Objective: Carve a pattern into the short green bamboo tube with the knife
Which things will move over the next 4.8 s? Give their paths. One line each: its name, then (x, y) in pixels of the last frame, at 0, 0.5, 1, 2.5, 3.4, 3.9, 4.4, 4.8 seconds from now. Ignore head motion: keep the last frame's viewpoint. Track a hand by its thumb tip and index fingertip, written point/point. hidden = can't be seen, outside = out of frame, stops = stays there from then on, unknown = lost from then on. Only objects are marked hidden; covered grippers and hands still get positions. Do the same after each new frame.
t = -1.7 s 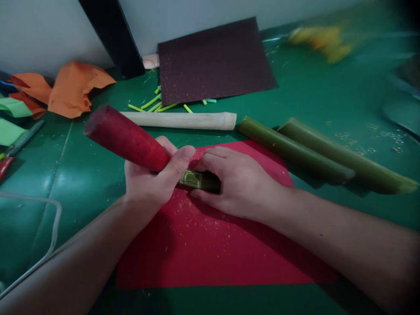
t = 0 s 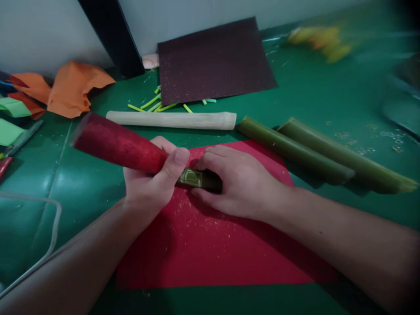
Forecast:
red-handled carving knife: (131, 151) (138, 163) (135, 162) (141, 146) (144, 158) (145, 158) (149, 155) (144, 157)
short green bamboo tube with carved pattern: (195, 179) (199, 177) (196, 181) (190, 191) (189, 196) stops
left hand: (189, 144)/(184, 167) (197, 158)/(189, 170) (192, 158)/(188, 174) (199, 149)/(189, 174) (198, 164)/(192, 179) (199, 164)/(188, 183) (196, 168)/(179, 192) (190, 165)/(178, 189)
right hand: (198, 187)/(199, 179) (198, 185)/(202, 177) (193, 190)/(201, 181) (206, 187)/(192, 179) (201, 192)/(189, 181) (186, 208)/(188, 178) (184, 210)/(187, 182) (186, 206)/(189, 184)

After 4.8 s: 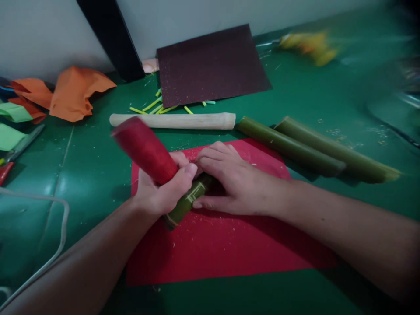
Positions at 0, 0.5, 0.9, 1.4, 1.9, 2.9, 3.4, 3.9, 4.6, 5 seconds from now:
red-handled carving knife: (153, 156) (155, 162) (153, 167) (155, 166) (159, 162) (167, 158) (161, 163) (162, 157) (169, 154) (164, 159)
short green bamboo tube with carved pattern: (196, 192) (196, 193) (196, 194) (196, 195) (198, 192) (200, 195) (199, 197) (199, 197) (197, 202) (198, 201)
left hand: (197, 162)/(185, 186) (205, 166)/(197, 181) (202, 167)/(196, 182) (202, 168)/(198, 181) (205, 166)/(197, 181) (209, 167)/(188, 193) (215, 166)/(202, 184) (212, 168)/(192, 193) (230, 174)/(202, 191) (231, 173)/(207, 187)
right hand: (192, 203)/(194, 182) (192, 204)/(194, 180) (192, 206)/(194, 182) (194, 207)/(193, 180) (193, 205)/(197, 183) (194, 207)/(201, 188) (194, 208)/(201, 190) (194, 207)/(199, 186) (195, 207)/(205, 191) (195, 207)/(203, 191)

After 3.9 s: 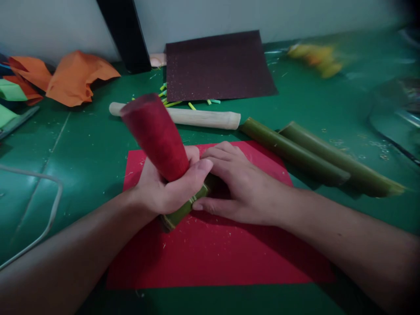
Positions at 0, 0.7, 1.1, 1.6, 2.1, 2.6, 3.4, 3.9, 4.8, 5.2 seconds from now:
red-handled carving knife: (162, 146) (170, 143) (163, 147) (168, 141) (165, 139) (170, 141) (170, 139) (175, 145) (162, 144) (175, 147)
short green bamboo tube with carved pattern: (196, 195) (194, 200) (195, 200) (196, 199) (196, 195) (197, 197) (196, 197) (190, 210) (196, 199) (186, 214)
left hand: (216, 161)/(190, 189) (235, 169)/(201, 187) (236, 168)/(207, 184) (229, 168)/(200, 189) (227, 167)/(207, 181) (225, 175)/(201, 191) (222, 170)/(196, 193) (232, 181)/(198, 198) (226, 165)/(205, 184) (230, 179)/(196, 195)
right hand: (190, 206)/(197, 185) (191, 205)/(203, 189) (191, 206)/(201, 190) (191, 205)/(201, 186) (193, 203)/(205, 184) (193, 202)/(206, 186) (193, 205)/(202, 184) (194, 202)/(210, 188) (193, 204)/(204, 187) (192, 205)/(200, 188)

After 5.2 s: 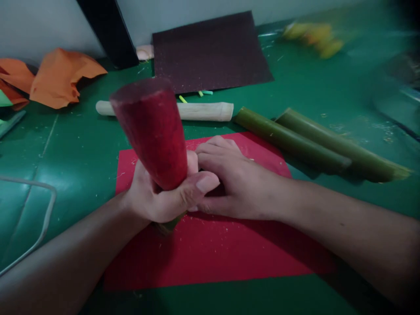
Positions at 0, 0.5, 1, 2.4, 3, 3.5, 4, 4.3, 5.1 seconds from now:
red-handled carving knife: (159, 144) (153, 138) (140, 138) (143, 155) (149, 153) (159, 144) (159, 147) (158, 147) (162, 145)
short green bamboo tube with carved pattern: (181, 213) (190, 199) (190, 195) (202, 185) (200, 200) (199, 198) stops
left hand: (217, 175)/(187, 194) (211, 172)/(187, 195) (200, 163)/(185, 185) (207, 163)/(194, 181) (211, 163)/(203, 182) (222, 159)/(204, 182) (219, 160)/(208, 181) (218, 166)/(207, 186) (221, 167)/(205, 185)
right hand: (187, 203)/(195, 185) (188, 202)/(195, 182) (187, 204)/(193, 183) (202, 187)/(202, 170) (203, 211)/(204, 184) (208, 202)/(204, 182) (203, 212)/(201, 184) (203, 211)/(200, 186) (201, 209)/(202, 184)

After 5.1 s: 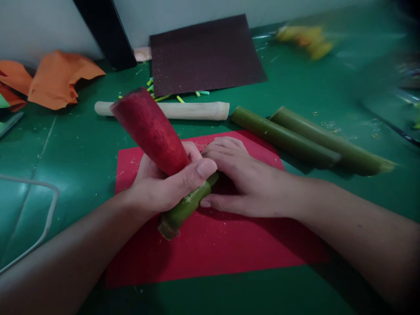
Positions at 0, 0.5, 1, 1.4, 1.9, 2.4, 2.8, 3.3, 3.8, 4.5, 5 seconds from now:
red-handled carving knife: (160, 142) (169, 141) (156, 144) (153, 145) (152, 145) (155, 142) (161, 139) (167, 137) (137, 124) (173, 126) (176, 123)
short green bamboo tube with carved pattern: (195, 195) (195, 197) (195, 195) (195, 195) (195, 195) (196, 193) (196, 192) (197, 194) (199, 182) (206, 182) (205, 181)
left hand: (216, 160)/(203, 180) (210, 165)/(187, 193) (216, 159)/(203, 178) (216, 163)/(205, 180) (219, 164)/(204, 183) (224, 159)/(204, 182) (211, 159)/(187, 189) (214, 163)/(196, 186) (209, 129)/(190, 167) (227, 146)/(199, 176) (227, 148)/(198, 173)
right hand: (199, 204)/(199, 181) (198, 204)/(199, 181) (200, 205)/(200, 181) (200, 203)/(197, 180) (199, 204)/(198, 181) (199, 200)/(199, 179) (199, 201)/(197, 176) (199, 201)/(198, 178) (205, 189)/(205, 174) stops

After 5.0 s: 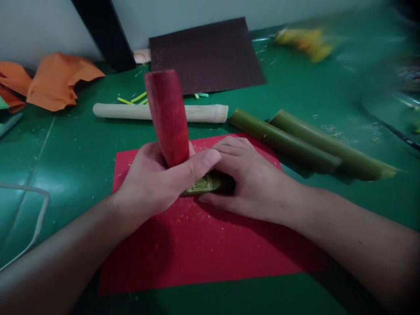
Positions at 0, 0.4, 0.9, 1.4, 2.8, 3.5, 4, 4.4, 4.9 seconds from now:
red-handled carving knife: (171, 127) (167, 126) (174, 130) (159, 123) (150, 123) (144, 128) (116, 121) (125, 111) (146, 134)
short green bamboo tube with carved pattern: (202, 185) (202, 185) (202, 186) (202, 183) (203, 182) (202, 181) (201, 179) (201, 175) (202, 188)
left hand: (224, 153)/(195, 177) (229, 151)/(196, 178) (227, 161)/(198, 179) (215, 144)/(197, 169) (216, 133)/(188, 178) (217, 136)/(194, 173) (204, 130)/(186, 164) (183, 127)/(187, 167) (194, 134)/(191, 171)
right hand: (200, 194)/(201, 177) (202, 193)/(203, 178) (200, 192)/(204, 180) (202, 190)/(201, 175) (203, 189)/(206, 179) (202, 188)/(205, 177) (209, 185)/(203, 175) (210, 176)/(204, 170) (225, 147)/(218, 143)

